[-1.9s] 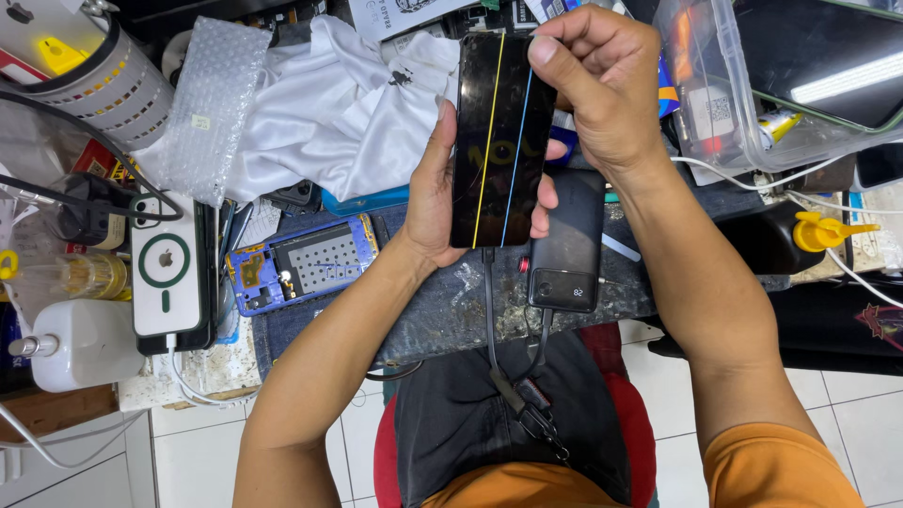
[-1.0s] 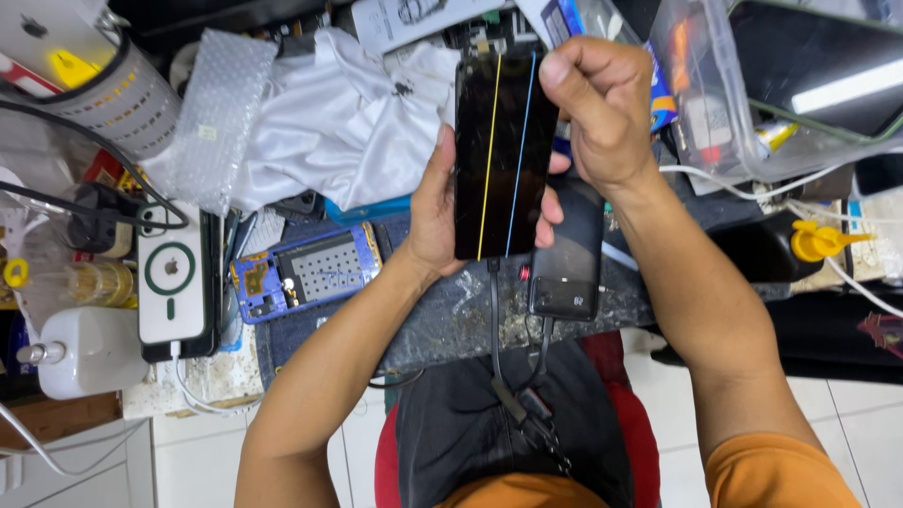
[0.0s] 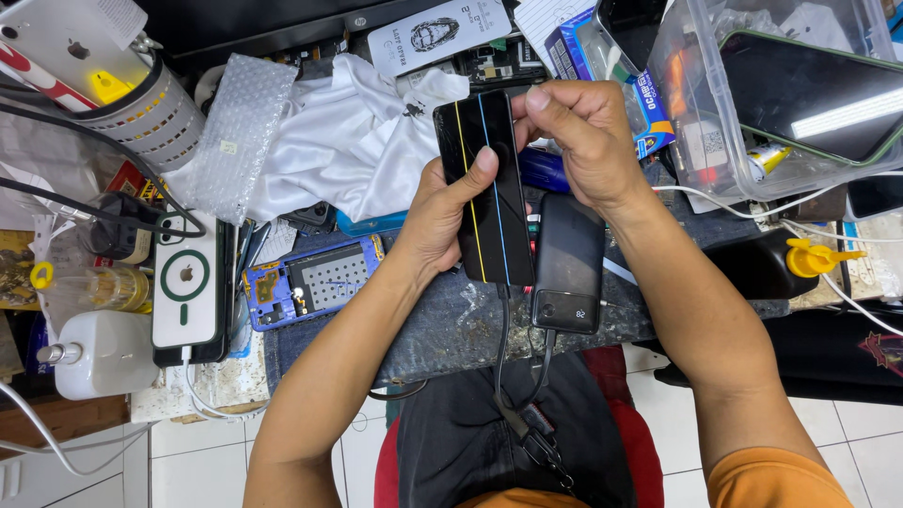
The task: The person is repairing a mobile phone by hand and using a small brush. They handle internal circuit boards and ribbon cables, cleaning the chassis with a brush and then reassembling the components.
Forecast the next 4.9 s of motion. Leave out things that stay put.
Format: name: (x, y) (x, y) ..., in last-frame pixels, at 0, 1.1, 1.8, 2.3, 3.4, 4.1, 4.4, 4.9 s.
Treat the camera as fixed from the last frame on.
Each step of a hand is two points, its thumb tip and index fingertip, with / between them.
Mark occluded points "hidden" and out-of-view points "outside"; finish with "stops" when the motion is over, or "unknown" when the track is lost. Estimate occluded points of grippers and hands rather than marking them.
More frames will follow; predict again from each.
opened black-screen smartphone: (484, 188) (506, 197) (503, 196) (491, 192) (495, 195) (497, 203) stops
blue rubber band: (495, 188) (495, 177) (491, 185) (480, 187) (483, 190) (495, 210) stops
left hand: (490, 153)/(515, 145) (441, 134)/(565, 174) (438, 140)/(551, 165) (424, 137)/(545, 163) (424, 139)/(554, 175) (443, 151)/(539, 178) (454, 154)/(541, 184) (456, 153)/(537, 187)
right hand: (535, 95)/(510, 111) (509, 156)/(503, 112) (506, 174)/(497, 114) (525, 166)/(498, 102) (528, 147)/(504, 107) (490, 187)/(477, 119) (489, 185)/(487, 128) (485, 188)/(486, 129)

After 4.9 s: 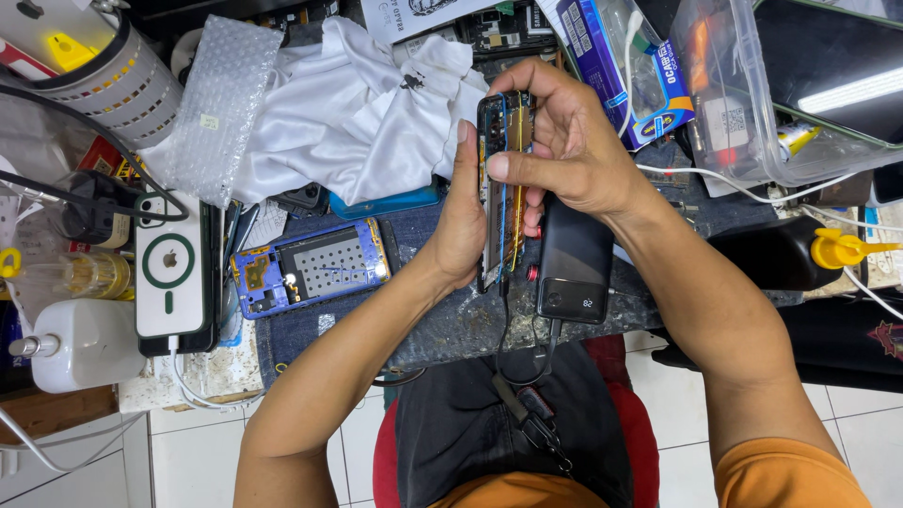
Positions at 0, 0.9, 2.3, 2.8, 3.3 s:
opened black-screen smartphone: (505, 189) (475, 170) (482, 139) (457, 217) (456, 231)
blue rubber band: (504, 192) (471, 170) (498, 138) (472, 217) (468, 228)
left hand: (457, 126)/(545, 165) (423, 109)/(494, 144) (403, 81)/(407, 60) (350, 61)/(344, 48) (351, 67)/(350, 60)
right hand: (490, 166)/(492, 100) (468, 201)/(475, 135) (516, 104)/(520, 95) (485, 192)/(494, 180) (478, 210)/(486, 203)

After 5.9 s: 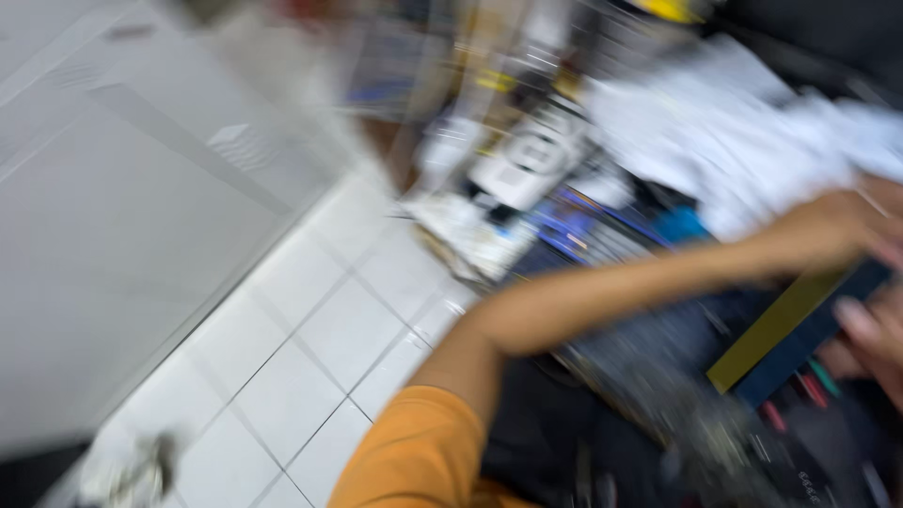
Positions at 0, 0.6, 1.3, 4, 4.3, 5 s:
opened black-screen smartphone: hidden outside outside hidden (889, 335) outside

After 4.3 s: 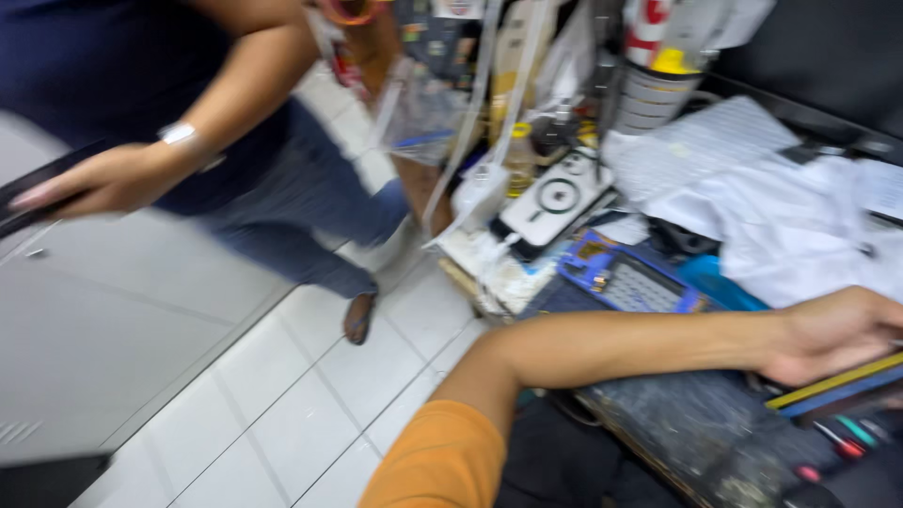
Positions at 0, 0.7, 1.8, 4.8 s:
opened black-screen smartphone: (851, 388) outside outside outside
right hand: (836, 302)/(862, 279) outside outside outside

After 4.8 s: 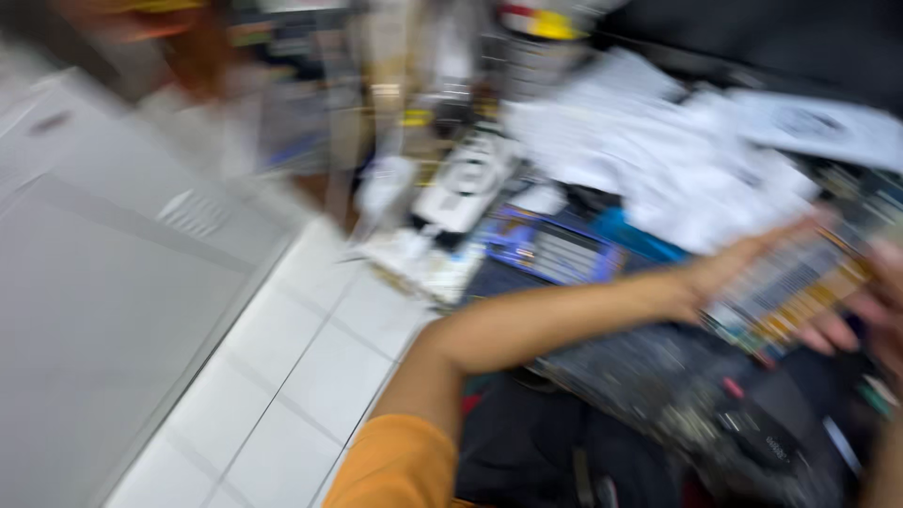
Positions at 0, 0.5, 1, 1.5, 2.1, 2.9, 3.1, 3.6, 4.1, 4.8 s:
opened black-screen smartphone: (787, 289) (868, 302) (859, 301) (858, 306) (825, 278) (864, 264) (860, 262) (874, 271) stops
blue rubber band: hidden (859, 295) (849, 293) (850, 299) (823, 277) (890, 273) (883, 270) (900, 281) stops
left hand: (801, 221)/(864, 287) (850, 223)/outside (834, 221)/outside (837, 224)/outside (818, 214)/(898, 258) (831, 221)/(851, 212) (830, 221)/(847, 211) (846, 239)/(860, 218) (851, 240)/(865, 218) (853, 240)/(867, 216)
right hand: (861, 232)/(890, 172) outside outside outside outside outside outside outside outside outside

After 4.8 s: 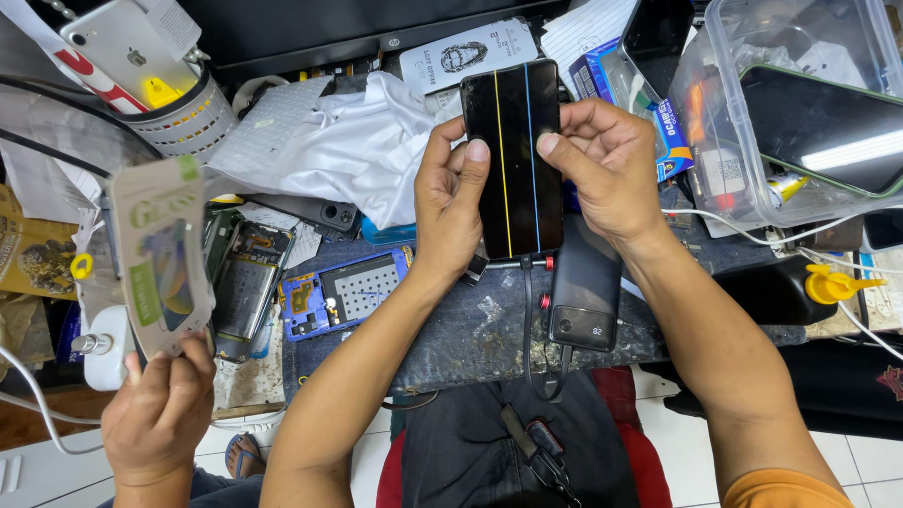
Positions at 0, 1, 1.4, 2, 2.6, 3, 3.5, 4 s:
opened black-screen smartphone: (514, 161) (463, 187) (479, 144) (468, 145) (452, 149) (432, 148) (474, 169) (451, 154)
blue rubber band: (533, 158) (460, 187) (494, 142) (486, 143) (469, 137) (446, 133) (503, 104) (525, 134)
left hand: (485, 147)/(487, 119) (428, 124)/(543, 130) (433, 120)/(462, 109) (472, 133)/(465, 99) (476, 140)/(435, 103) (438, 124)/(410, 101) (483, 146)/(479, 120) (403, 113)/(468, 99)
right hand: (542, 139)/(545, 121) (552, 115)/(542, 112) (508, 171)/(511, 168) (503, 181)/(499, 167) (498, 202)/(508, 198) (501, 194)/(501, 194) (537, 130)/(534, 132) (528, 146)/(531, 137)

